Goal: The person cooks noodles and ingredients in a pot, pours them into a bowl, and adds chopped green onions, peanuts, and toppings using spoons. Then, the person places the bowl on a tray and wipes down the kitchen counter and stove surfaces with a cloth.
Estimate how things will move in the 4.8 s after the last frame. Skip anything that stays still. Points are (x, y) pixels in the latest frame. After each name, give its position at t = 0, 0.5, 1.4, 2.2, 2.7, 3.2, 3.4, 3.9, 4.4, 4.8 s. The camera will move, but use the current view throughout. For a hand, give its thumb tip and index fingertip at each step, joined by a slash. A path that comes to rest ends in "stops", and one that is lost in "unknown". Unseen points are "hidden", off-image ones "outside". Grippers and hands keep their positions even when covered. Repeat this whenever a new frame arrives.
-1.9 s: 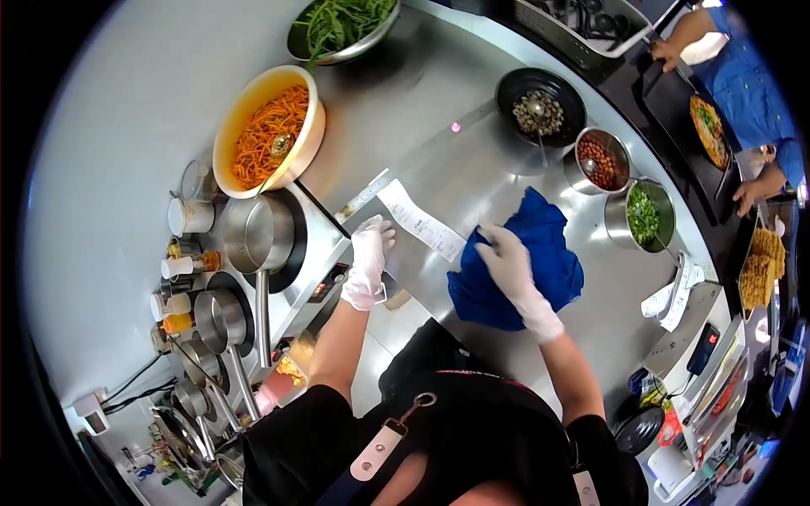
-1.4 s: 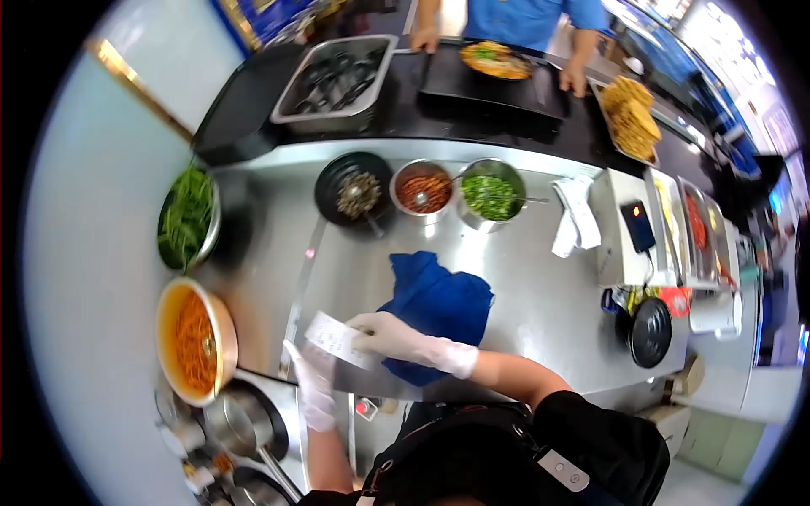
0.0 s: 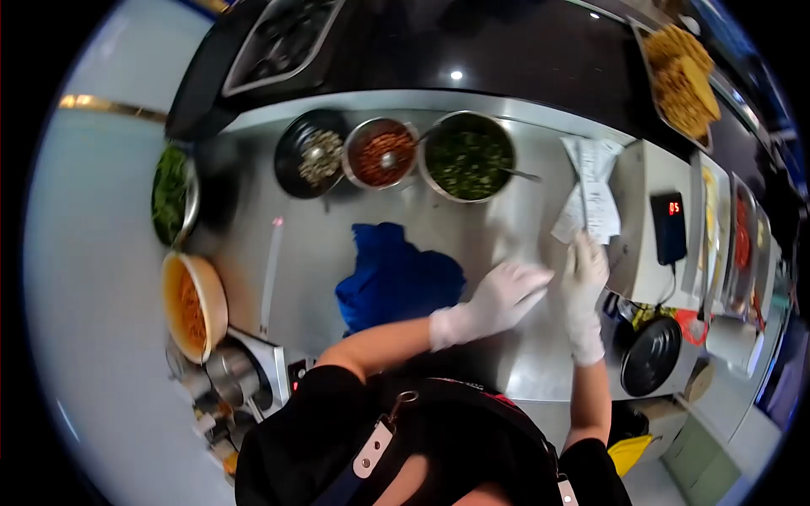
blue cleaning cloth: (395, 281) (378, 299) (368, 290) (312, 264) (460, 266) (404, 369) (360, 328) (359, 320) (378, 443) outside
left hand: (538, 292)/(544, 273) (349, 300)/(347, 297) (333, 286)/(321, 272) (309, 291)/(301, 279) (433, 300)/(436, 283) (363, 375)/(371, 365) (325, 328)/(322, 308) (356, 424)/(339, 413) outside outside
right hand: (569, 247)/(570, 229) (421, 270)/(420, 265) (474, 185)/(480, 184) (304, 258)/(290, 239) (467, 262)/(471, 226) (426, 378)/(427, 348) (385, 322)/(377, 294) (388, 331)/(375, 315) (370, 446)/(367, 441) outside

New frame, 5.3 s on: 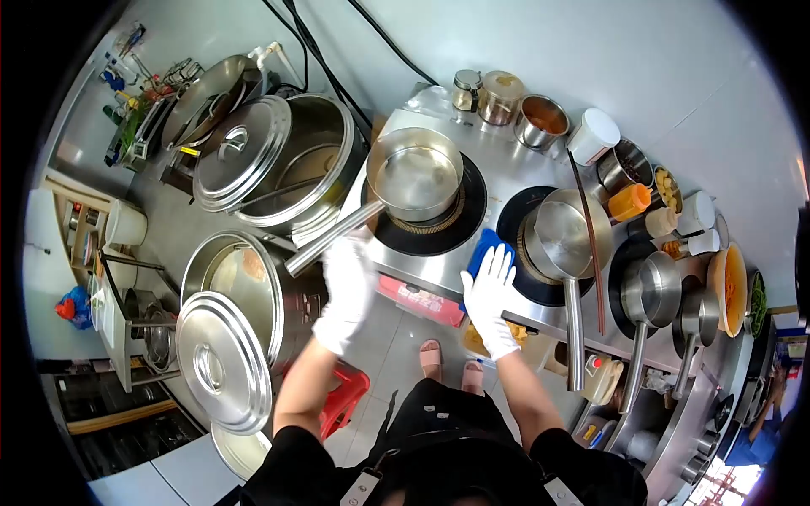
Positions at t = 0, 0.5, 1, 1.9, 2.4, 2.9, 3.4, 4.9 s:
blue cleaning cloth: (485, 259) (472, 191) (477, 211) (449, 150) (381, 238) (486, 159) (467, 237) (587, 305)
long-handled steel saucepan: (414, 175) (413, 169) (405, 171) (302, 126) (286, 134) (359, 142) (417, 161) (423, 179)
thin bamboo skewer: (432, 224) (397, 225) (358, 227) (246, 228) (236, 239) (304, 233) (363, 233) (372, 412)
left hand: (366, 245)/(363, 240) (337, 235)/(345, 246) (361, 257)/(364, 263) (245, 267)/(257, 272) (241, 281)/(253, 285) (311, 260)/(314, 267) (367, 254)/(370, 259) (397, 456)/(399, 455)
right hand: (464, 274)/(494, 248) (463, 193)/(473, 167) (464, 213)/(483, 190) (440, 147)/(443, 128) (382, 257)/(366, 243) (472, 158)/(487, 143) (451, 249)/(467, 223) (572, 322)/(586, 305)

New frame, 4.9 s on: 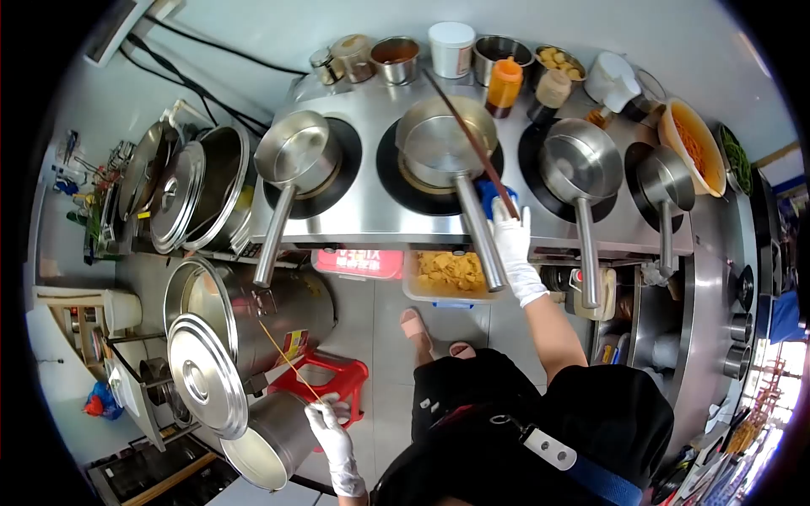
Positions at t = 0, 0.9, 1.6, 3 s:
blue cleaning cloth: (499, 200) (604, 233) (722, 357) hidden
thin bamboo skewer: (290, 362) (396, 333) (555, 343) hidden
left hand: (321, 403)/(328, 403) (414, 392)/(418, 390) (554, 392)/(551, 395) outside
right hand: (491, 224)/(497, 200) (604, 249)/(608, 228) (724, 361)/(732, 352) outside

